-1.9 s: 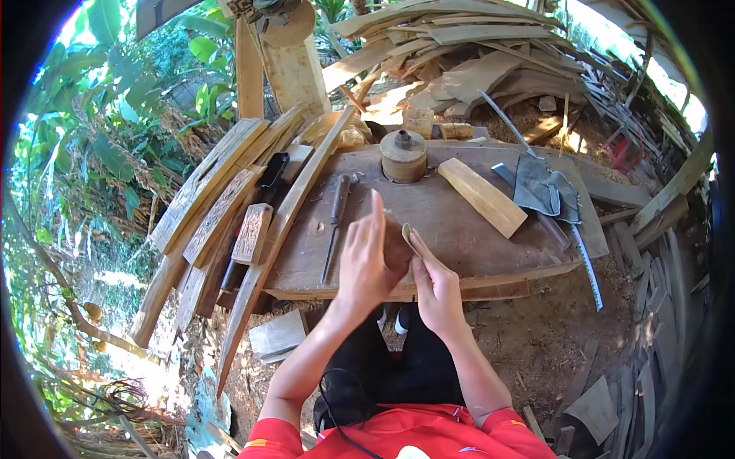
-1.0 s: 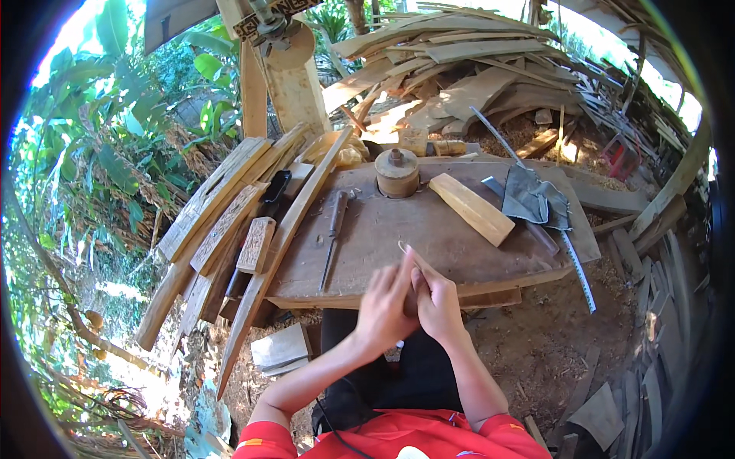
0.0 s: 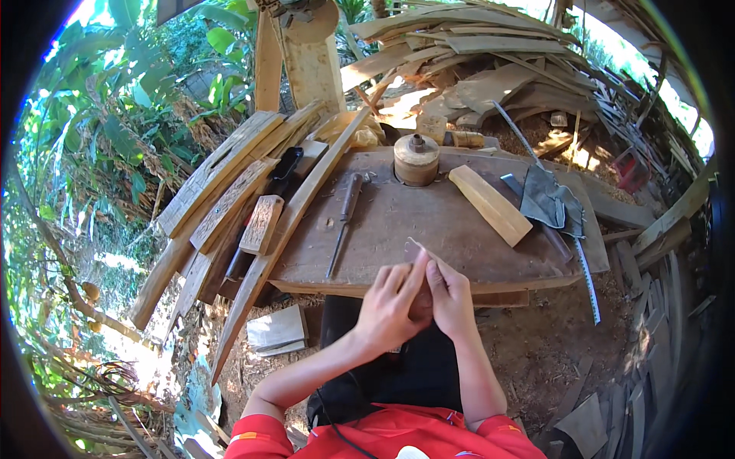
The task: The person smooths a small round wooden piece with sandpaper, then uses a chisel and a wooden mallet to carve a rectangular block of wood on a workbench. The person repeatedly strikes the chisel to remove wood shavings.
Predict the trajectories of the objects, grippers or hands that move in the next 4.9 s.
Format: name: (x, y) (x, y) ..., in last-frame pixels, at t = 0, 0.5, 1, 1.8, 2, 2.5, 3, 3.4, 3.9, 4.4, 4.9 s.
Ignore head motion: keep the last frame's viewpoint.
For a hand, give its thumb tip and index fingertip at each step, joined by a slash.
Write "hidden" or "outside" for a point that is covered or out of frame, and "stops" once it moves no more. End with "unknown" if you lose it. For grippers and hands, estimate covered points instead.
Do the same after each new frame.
small square carved wooden block: (420, 303) (416, 256) (394, 237) (404, 238) (395, 256) (414, 240) (412, 238) (413, 238) (403, 245) (409, 240) (402, 247)
round sandpaper disc: (418, 246) (437, 243) (392, 251) (401, 252) (409, 248) (408, 247) (405, 246) (404, 247) (423, 239) stops
left hand: (425, 310)/(418, 248) (434, 278)/(413, 217) (406, 269)/(383, 225) (401, 273)/(385, 233) (410, 281)/(389, 237) (398, 266)/(387, 234) (398, 269)/(387, 234) (402, 270)/(388, 234) (408, 271)/(387, 235) (405, 266)/(389, 231) (403, 268)/(383, 230)
right hand: (427, 267)/(420, 248) (444, 261)/(432, 247) (392, 270)/(401, 245) (387, 283)/(390, 251) (405, 264)/(408, 239) (387, 272)/(389, 250) (386, 278)/(389, 249) (391, 273)/(389, 249) (406, 258)/(404, 239) (403, 264)/(400, 248) (407, 250)/(406, 233)

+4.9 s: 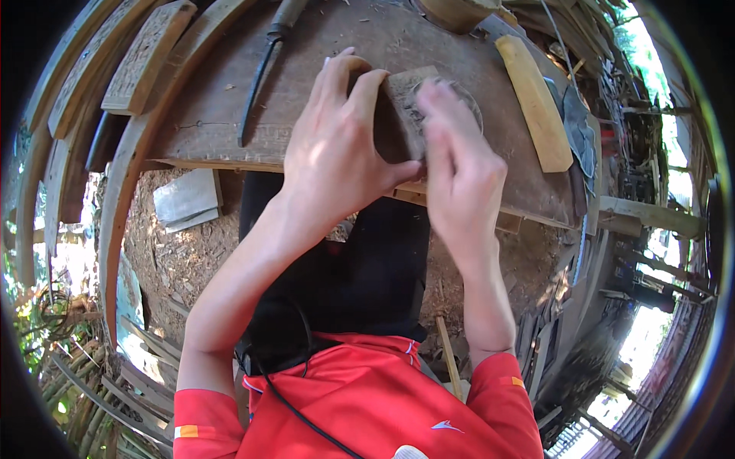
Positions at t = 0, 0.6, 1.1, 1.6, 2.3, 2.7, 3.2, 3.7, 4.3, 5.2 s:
small square carved wooden block: (404, 112) (399, 104) (407, 90) (421, 90) (405, 108) (389, 110) (410, 84) (356, 108) (342, 106) hidden
round sandpaper disc: (457, 109) (447, 109) (438, 109) (426, 108) (454, 119) (438, 83) (445, 119) (452, 89) (425, 90) (425, 90)
left hand: (393, 146)/(380, 74) (393, 143)/(375, 76) (392, 141)/(373, 75) (393, 144)/(373, 73) (394, 154)/(375, 71) (417, 149)/(399, 59) (396, 148)/(400, 64) (378, 126)/(383, 84) (369, 128)/(378, 88) (375, 119)/(381, 87)
right hand: (422, 125)/(424, 93) (403, 135)/(401, 103) (387, 137)/(391, 102) (383, 143)/(385, 111) (472, 115)/(445, 105) (451, 124)/(433, 93) (412, 153)/(413, 110) (396, 124)/(406, 88) (371, 142)/(383, 104) (373, 134)/(378, 96)

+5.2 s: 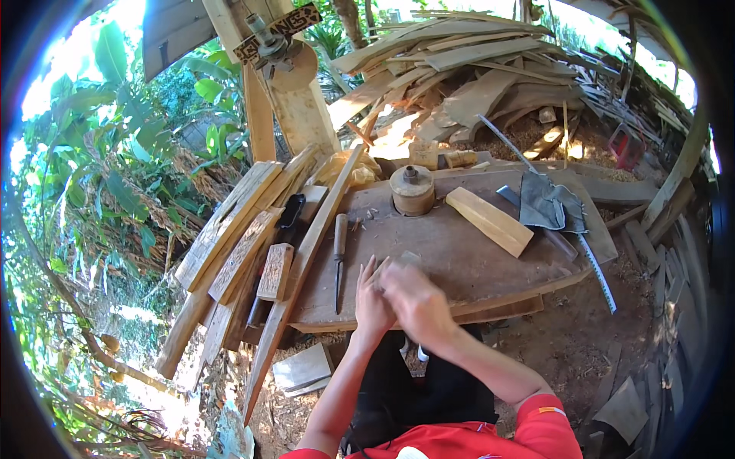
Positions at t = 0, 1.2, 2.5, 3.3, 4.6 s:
small square carved wooden block: hidden (416, 286) (394, 283) (401, 278) (398, 272)
round sandpaper disc: (407, 263) (443, 263) (425, 260) (429, 255) (425, 260)
left hand: (402, 285)/(400, 267) (426, 302)/(407, 260) (416, 295)/(360, 247) stops
right hand: (392, 293)/(387, 276) (424, 282)/(422, 266) (405, 290)/(403, 277) (411, 277)/(409, 263) (407, 287)/(408, 276)

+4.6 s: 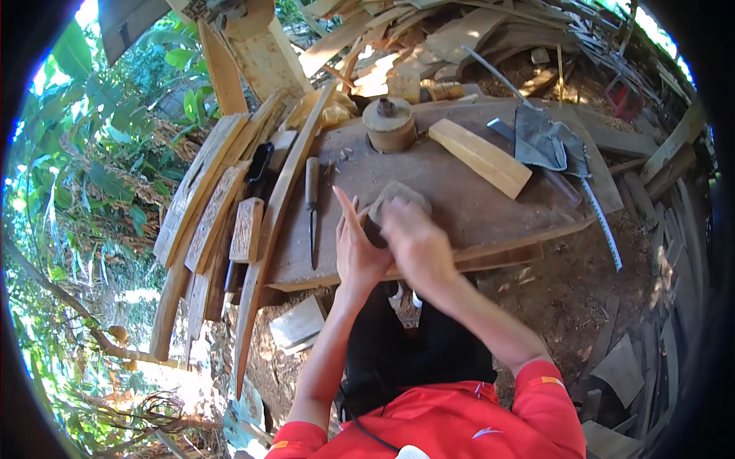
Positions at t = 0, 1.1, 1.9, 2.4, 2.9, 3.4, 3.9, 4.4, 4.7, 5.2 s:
small square carved wooden block: (379, 218) (375, 224) (402, 268) (406, 269) (395, 252) (397, 234) (371, 233) (368, 233) (366, 234) (377, 228)
round sandpaper disc: (408, 203) (407, 214) (420, 204) (425, 210) (430, 211) (416, 206) (403, 212) (390, 218) (385, 218) (426, 192)
left hand: (395, 238)/(330, 192) (403, 245)/(345, 192) (427, 251)/(405, 210) (425, 249)/(407, 210) (428, 249)/(406, 209) (424, 242)/(393, 201) (399, 248)/(367, 219) (394, 245)/(367, 219) (393, 245)/(366, 219) (407, 241)/(365, 207)
right hand: (389, 234)/(388, 222) (403, 225)/(400, 213) (437, 205)/(432, 219) (439, 211)/(430, 211) (443, 216)/(434, 216) (427, 217)/(415, 208) (393, 236)/(385, 219) (392, 228)/(385, 216) (395, 225)/(385, 215) (436, 200)/(437, 173)

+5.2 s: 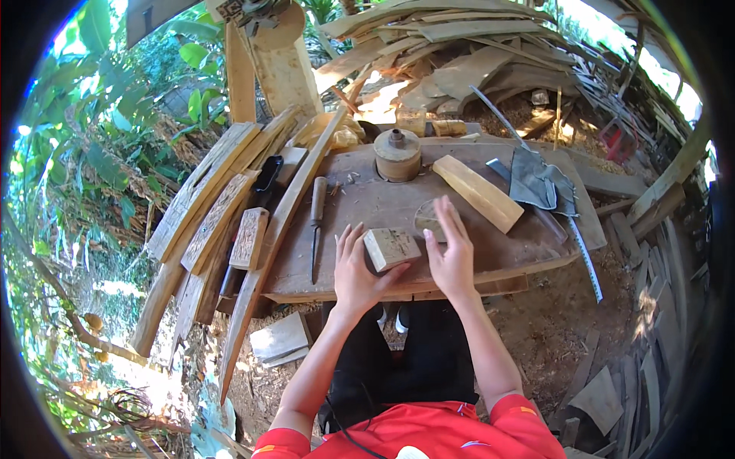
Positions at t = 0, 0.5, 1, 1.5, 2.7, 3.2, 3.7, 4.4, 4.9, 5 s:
small square carved wooden block: (390, 248) (406, 244) (468, 213) stops
round sandpaper disc: (430, 220) (458, 180) stops
long pale wooden block mallet: (479, 193) (479, 193) (479, 193) (486, 187) (411, 219) (441, 236) (449, 224) stops
grey cloth rag: (542, 182) (542, 182) (544, 189) (543, 191) (542, 192) (541, 191) (545, 191) (426, 200) (411, 214) (411, 219)
narrow chisel with wooden handle: (316, 224) (316, 224) (316, 224) (316, 224) (316, 224) (316, 224) (316, 224) (292, 196) (295, 219) (296, 217)
left hand: (403, 265)/(367, 230) (394, 265)/(369, 232) (411, 267)/(382, 235) (474, 231)/(472, 191) (415, 288)/(438, 274) (446, 307)/(462, 297) (450, 302)/(474, 268) (310, 200)/(300, 199) (310, 211)/(310, 208) (311, 207)/(307, 206)
right hand: (435, 229)/(438, 205) (484, 216)/(490, 201) (547, 206)/(550, 205) (547, 211)/(549, 208) (545, 213)/(547, 211) (548, 213)/(550, 212) (560, 217)/(561, 210) (415, 224)/(403, 212) (427, 223)/(421, 210) (429, 222)/(424, 213)

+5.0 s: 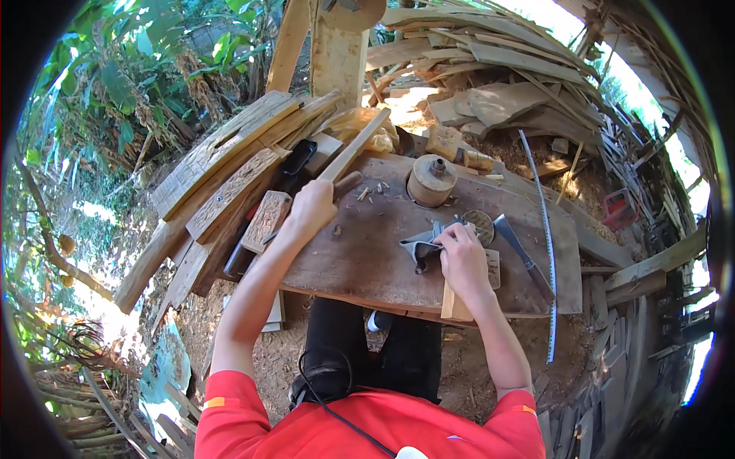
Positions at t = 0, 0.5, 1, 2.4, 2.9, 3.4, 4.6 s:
grey cloth rag: (425, 244) (385, 241) (402, 167) (308, 290) (318, 243) (353, 237) (514, 267)
narrow chisel with wooden handle: (312, 209) (271, 217) (266, 247) (258, 252) (256, 254) (255, 252) (393, 268)
left hand: (329, 202)/(325, 199) (298, 209)/(287, 202) (289, 236)/(274, 236) (278, 237)/(267, 229) (276, 238)/(265, 233) (273, 236)/(263, 235) (422, 273)/(403, 259)
right hand: (440, 252)/(438, 242) (357, 275)/(352, 243) (371, 169)/(369, 168) (293, 315)/(282, 298) (322, 270)/(318, 256) (354, 257)/(352, 250) (514, 285)/(518, 268)

